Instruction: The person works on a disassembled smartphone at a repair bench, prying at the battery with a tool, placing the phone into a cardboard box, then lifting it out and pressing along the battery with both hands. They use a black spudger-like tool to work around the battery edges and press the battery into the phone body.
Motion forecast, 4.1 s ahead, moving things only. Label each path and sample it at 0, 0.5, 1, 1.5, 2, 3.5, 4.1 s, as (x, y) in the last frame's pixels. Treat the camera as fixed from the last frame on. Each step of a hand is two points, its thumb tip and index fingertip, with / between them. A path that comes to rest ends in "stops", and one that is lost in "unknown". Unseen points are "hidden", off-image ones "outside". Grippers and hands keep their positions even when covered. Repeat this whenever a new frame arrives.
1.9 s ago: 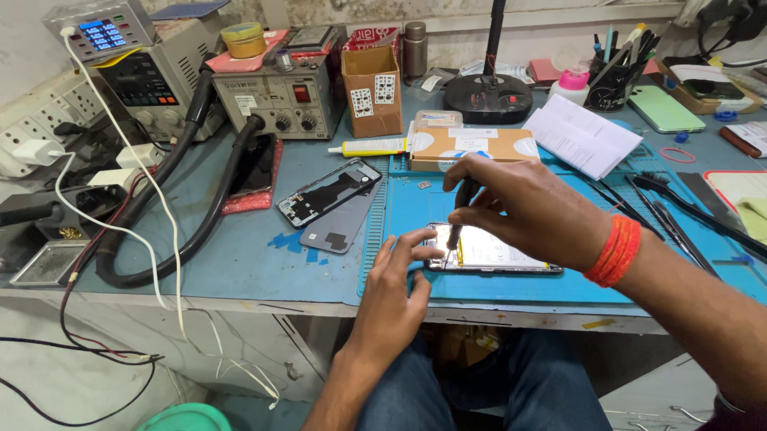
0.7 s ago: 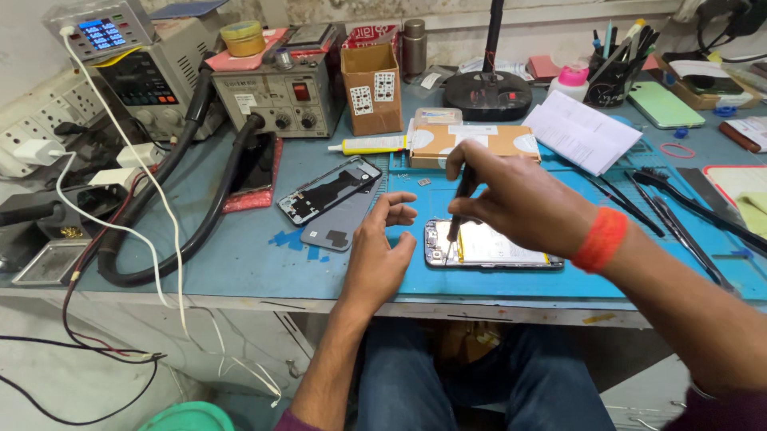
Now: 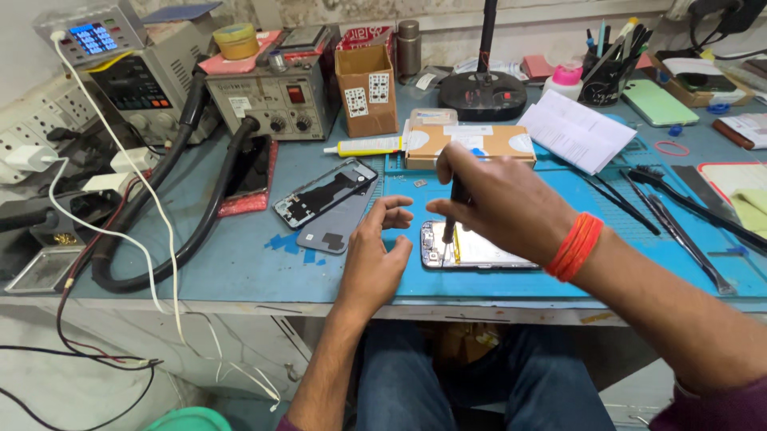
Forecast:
black precision screwdriver: (453, 215) (445, 217) (450, 215) (456, 206) (572, 196) (573, 206) (572, 207)
left hand: (403, 237)/(408, 204) (403, 239)/(407, 206) (402, 237)/(408, 204) (403, 238)/(411, 208) (422, 245)/(433, 236) (407, 242)/(418, 241) (430, 245)/(440, 225)
right hand: (438, 212)/(449, 182) (436, 223)/(427, 193) (440, 218)/(446, 187) (456, 205)/(454, 171) (573, 193)/(598, 166) (576, 201)/(606, 179) (573, 202)/(602, 178)

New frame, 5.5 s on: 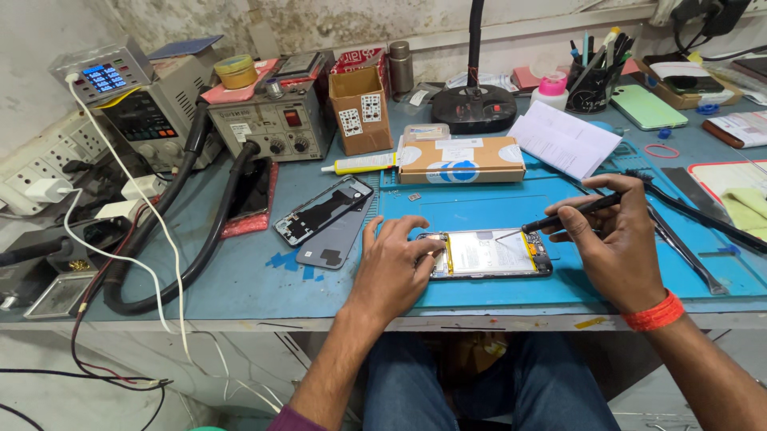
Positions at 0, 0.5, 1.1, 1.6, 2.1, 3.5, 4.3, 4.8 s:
black precision screwdriver: (563, 217) (560, 215) (562, 216) (561, 216) (564, 216) (620, 200) stops
left hand: (431, 253)/(440, 249) (434, 252)/(441, 249) (430, 246)/(435, 242) (437, 249)/(438, 243) (435, 245)/(437, 241) (471, 280)/(452, 214) stops
right hand: (564, 210)/(588, 186) (561, 209)/(587, 186) (564, 209)/(589, 185) (561, 210)/(586, 187) (565, 209)/(590, 185) (619, 194)/(653, 168) (621, 189)/(650, 172) (615, 190)/(638, 174)

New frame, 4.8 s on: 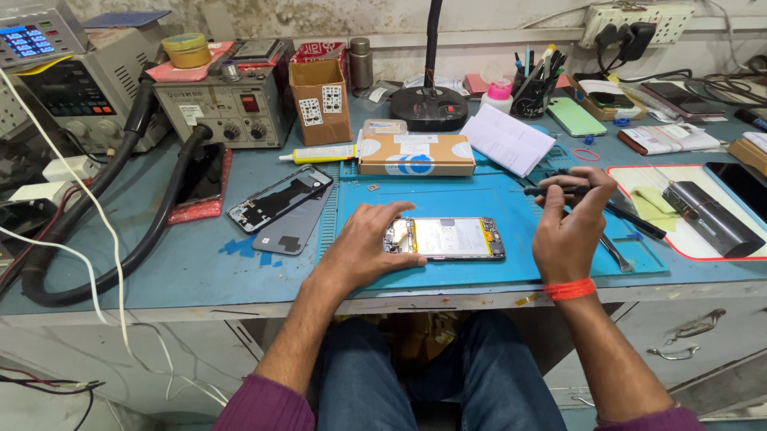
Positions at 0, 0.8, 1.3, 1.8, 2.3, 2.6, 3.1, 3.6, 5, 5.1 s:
black precision screwdriver: (551, 192) (554, 191) (559, 186) (541, 196) (564, 192) (617, 167) (583, 195) hidden (572, 209) (572, 209)
left hand: (425, 266)/(408, 208) (425, 266)/(410, 210) (426, 265)/(410, 210) (426, 265)/(409, 210) (424, 264)/(410, 210) (425, 268)/(410, 210) (425, 269)/(408, 211) (424, 271)/(404, 198) (407, 230)/(390, 184) (393, 215)/(391, 194)
right hand: (547, 185)/(566, 171) (551, 183)/(568, 172) (554, 184)/(568, 175) (545, 192)/(557, 178) (565, 187)/(586, 169) (628, 167)/(667, 153) (570, 181)/(593, 147) (500, 209)/(506, 180) (491, 228)/(487, 204) (492, 225)/(488, 208)

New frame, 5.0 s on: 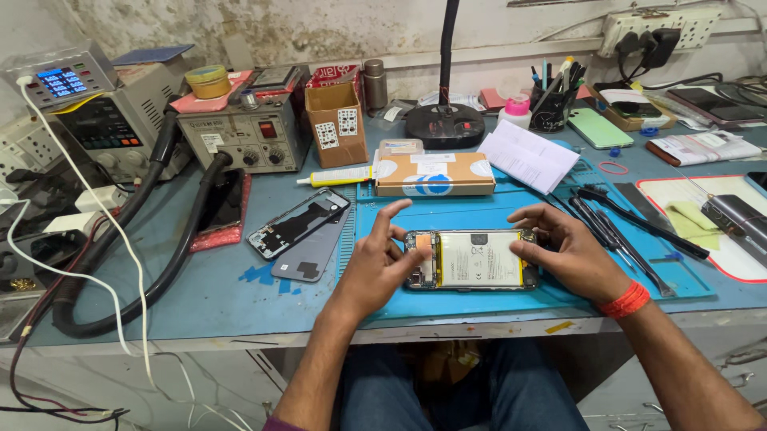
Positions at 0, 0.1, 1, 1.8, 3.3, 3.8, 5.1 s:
opened smartphone with exposed battery: (470, 260) (469, 260) (469, 259) (463, 260) (439, 269) stops
left hand: (427, 254)/(408, 207) (413, 238)/(409, 216) (405, 241)/(411, 224) (405, 247)/(410, 225) (382, 247)/(384, 228) (387, 243)/(387, 225) (382, 249)/(385, 232)
right hand: (515, 248)/(510, 224) (516, 245)/(511, 227) (526, 247)/(511, 226) (514, 248)/(506, 229) outside outside outside

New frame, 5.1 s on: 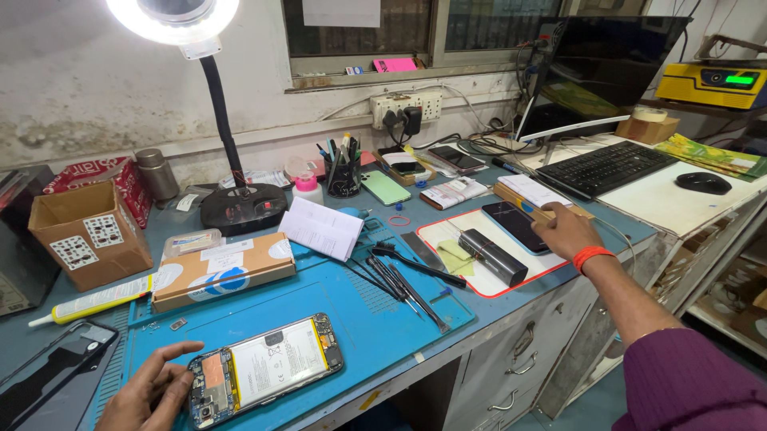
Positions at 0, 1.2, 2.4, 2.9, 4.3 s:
opened smartphone with exposed battery: (266, 369) (291, 347) (290, 347) (288, 349) (291, 365)
left hand: (192, 368)/(196, 345) (204, 364)/(203, 332) (208, 360)/(218, 344) (215, 352)/(216, 345) (228, 340)/(229, 337)
right hand: (530, 225)/(542, 205) (310, 383)/(290, 302) (312, 379)/(297, 305) (313, 380)/(300, 309) (384, 285)/(388, 268)

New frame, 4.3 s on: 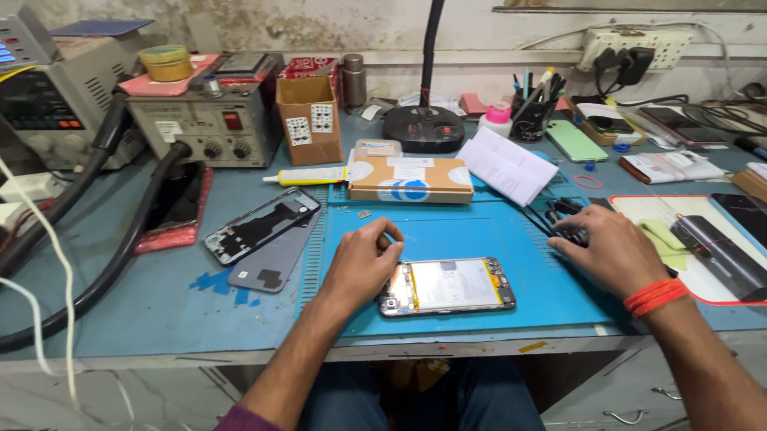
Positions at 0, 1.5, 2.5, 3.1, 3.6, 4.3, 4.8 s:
left hand: (399, 244)/(397, 241) (400, 254)/(403, 242) (403, 256)/(405, 242) (403, 256)/(404, 242) (403, 257)/(405, 242) stops
right hand: (554, 246)/(561, 231) (434, 243)/(433, 232) (433, 245)/(433, 234) (433, 245)/(433, 233) (431, 246)/(432, 235) (434, 243)/(433, 231) (434, 242)/(435, 230)

